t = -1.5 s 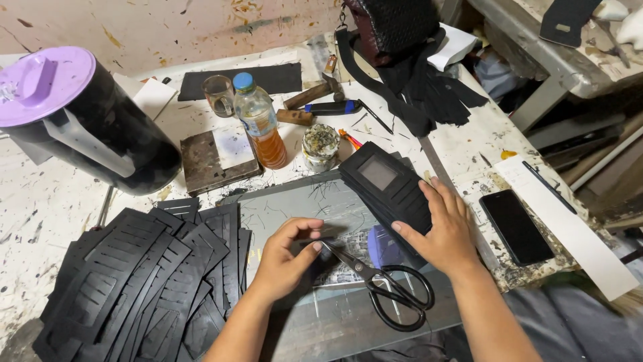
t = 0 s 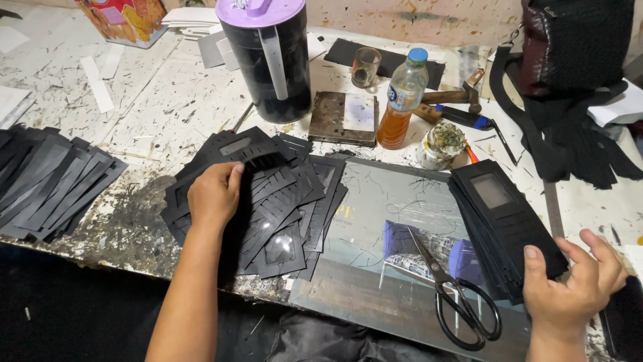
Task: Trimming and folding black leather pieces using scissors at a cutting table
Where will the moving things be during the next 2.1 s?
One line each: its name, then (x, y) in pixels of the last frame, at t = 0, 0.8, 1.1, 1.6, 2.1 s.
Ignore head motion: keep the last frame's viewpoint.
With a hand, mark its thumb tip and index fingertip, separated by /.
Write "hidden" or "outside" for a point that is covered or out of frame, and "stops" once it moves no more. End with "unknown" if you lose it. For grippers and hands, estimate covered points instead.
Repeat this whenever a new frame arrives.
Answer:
black leather wallet panel with window and card slots: (241, 161) (434, 258) (448, 216) (409, 221) (401, 246)
left hand: (239, 166)/(241, 169) (402, 276)/(417, 275) (411, 197)/(408, 161) (395, 184)/(405, 182) (415, 207)/(429, 207)
right hand: (532, 246)/(559, 245) (418, 228)/(398, 215) (448, 217)/(435, 199) (451, 229)/(426, 223) (436, 207)/(438, 197)

